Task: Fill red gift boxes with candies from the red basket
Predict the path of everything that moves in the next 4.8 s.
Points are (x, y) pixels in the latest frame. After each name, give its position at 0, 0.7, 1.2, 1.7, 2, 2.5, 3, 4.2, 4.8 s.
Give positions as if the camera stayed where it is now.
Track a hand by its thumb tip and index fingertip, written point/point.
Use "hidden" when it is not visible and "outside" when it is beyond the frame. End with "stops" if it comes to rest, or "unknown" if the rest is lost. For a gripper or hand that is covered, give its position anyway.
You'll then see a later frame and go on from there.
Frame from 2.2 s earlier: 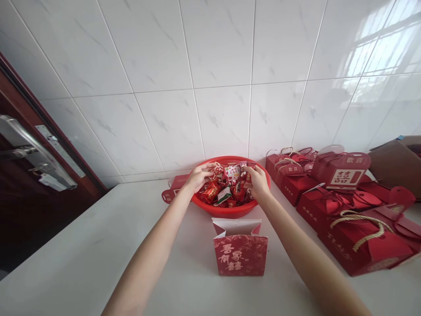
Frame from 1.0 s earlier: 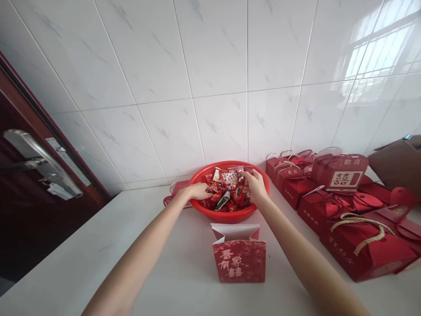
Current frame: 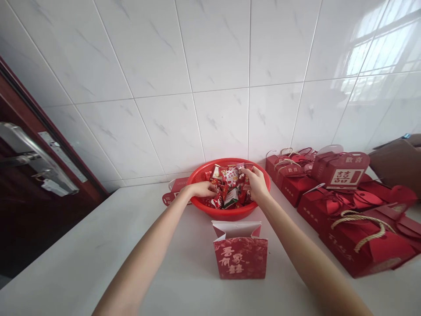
left hand: (216, 198)/(215, 200) (217, 205)/(222, 203) (213, 204)/(223, 200) (218, 208)/(223, 202) (216, 205)/(222, 202) (213, 203)/(213, 202) (219, 193)/(220, 194) (218, 174)/(216, 171) (220, 176)/(217, 167)

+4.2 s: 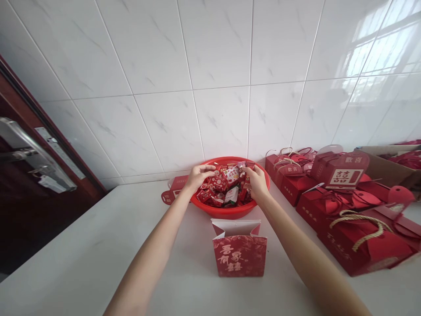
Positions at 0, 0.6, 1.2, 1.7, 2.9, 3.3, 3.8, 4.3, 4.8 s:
white heart-patterned candy packet: (232, 174) (231, 174) (228, 175) (222, 174) (206, 185) (207, 183) (207, 185) (202, 185) (199, 181)
dark red candy packet with cream label: hidden hidden hidden (235, 164) (224, 176) (226, 173) (229, 180) (227, 178) (223, 177)
flat red candy packet: hidden hidden hidden (245, 165) (251, 175) (252, 173) (253, 184) (257, 172) (250, 170)
left hand: (218, 172)/(215, 170) (219, 175)/(217, 165) (218, 171)/(217, 169) (222, 174)/(220, 169) (214, 177)/(216, 171) (217, 178)/(216, 173) (225, 183)/(223, 180) (223, 185)/(218, 174) (217, 184)/(214, 170)
right hand: (242, 167)/(245, 169) (241, 167)/(244, 169) (238, 168)/(242, 169) (235, 161)/(237, 163) (234, 180)/(241, 186) (238, 182)/(242, 181) (250, 183)/(237, 183) (245, 177)/(247, 175) (251, 173)/(256, 176)

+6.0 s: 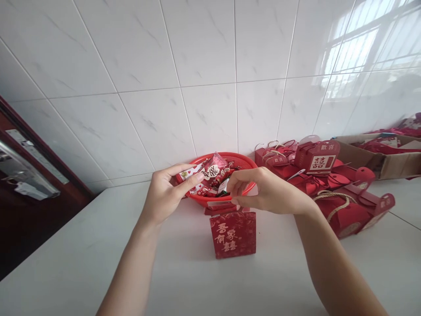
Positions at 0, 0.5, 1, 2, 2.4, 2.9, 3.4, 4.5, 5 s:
red floral paper gift bag: (233, 232) (233, 232) (233, 232) (233, 232) (233, 232) (233, 232) (233, 232) (232, 230) (223, 221)
white heart-patterned candy packet: (191, 174) (192, 178) (195, 184) (228, 181) (236, 203) hidden hidden hidden hidden
dark red candy packet with cream label: (212, 168) (217, 173) (232, 200) hidden hidden hidden hidden hidden hidden
small bright red candy: hidden hidden (177, 185) (199, 188) (208, 201) (215, 194) (223, 186) hidden hidden
left hand: (206, 174)/(203, 166) (208, 178)/(208, 172) (205, 187)/(203, 181) (216, 193)/(217, 179) (222, 206)/(223, 198) (221, 198)/(226, 195) (224, 192)/(222, 177) (221, 225)/(232, 201) (208, 193)/(218, 188)
right hand: (234, 201)/(233, 201) (229, 182)/(232, 179) (240, 191)/(240, 195) (241, 177)/(244, 180) (241, 189)/(239, 194) (235, 190)/(229, 192) (231, 183)/(233, 187) (235, 194)/(231, 192) (230, 206)/(227, 196)

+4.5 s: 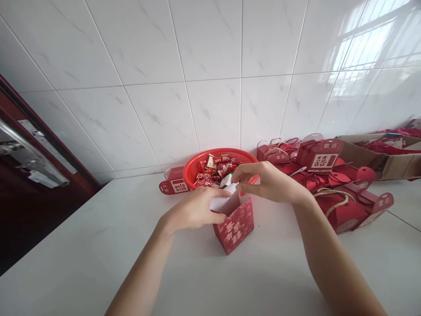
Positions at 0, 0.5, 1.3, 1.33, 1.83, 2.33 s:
red floral paper gift bag: (234, 221) (225, 211) (226, 204) (226, 204) (225, 206) (230, 208)
left hand: (223, 216)/(234, 195) (212, 186)/(221, 181) (216, 177)/(215, 164) (216, 178)/(215, 165) (217, 179)/(217, 171) (217, 178)/(219, 174)
right hand: (237, 187)/(233, 185) (232, 198)/(229, 189) (239, 168)/(244, 178) (240, 164)/(247, 178) (237, 167)/(240, 178) (237, 170)/(238, 177)

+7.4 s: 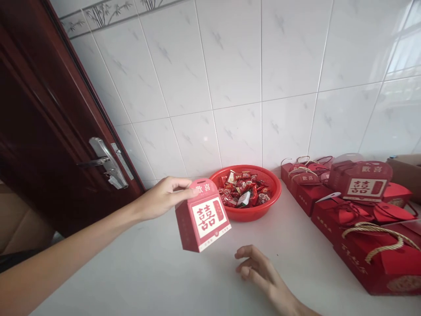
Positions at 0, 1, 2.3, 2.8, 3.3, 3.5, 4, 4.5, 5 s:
red gift box with white label: (203, 216) (218, 230) (223, 240) stops
handful of red wrapped candies: hidden hidden hidden hidden (233, 178) (236, 178) (240, 178) stops
left hand: (204, 189)/(197, 202) (217, 241)/(214, 237) unknown
right hand: (243, 267)/(238, 259) (230, 258)/(232, 216) (238, 278)/(236, 225) (238, 273)/(237, 226) (245, 192)/(245, 190) (236, 177)/(239, 177) (243, 181)/(244, 177) (243, 181)/(246, 177) (247, 177)/(250, 176)

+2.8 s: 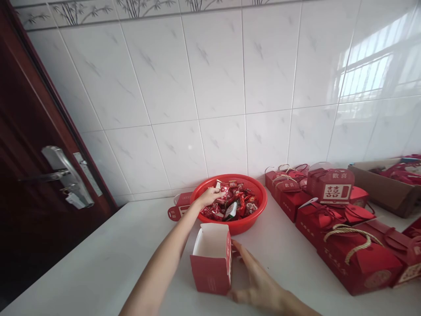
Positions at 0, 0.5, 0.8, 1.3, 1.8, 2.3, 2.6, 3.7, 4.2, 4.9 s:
handful of red wrapped candies: hidden (221, 189) (224, 189) (228, 189) (230, 189) (231, 187) (231, 188) (231, 187) (231, 191) (236, 189)
right hand: (229, 297)/(226, 242) (234, 204)/(234, 201) (224, 188)/(227, 188) (231, 191)/(232, 187) (231, 192)/(234, 188) (235, 188)/(238, 186) (234, 189)/(237, 188) (232, 190)/(235, 188) (228, 194)/(230, 193) (232, 188)/(237, 189)

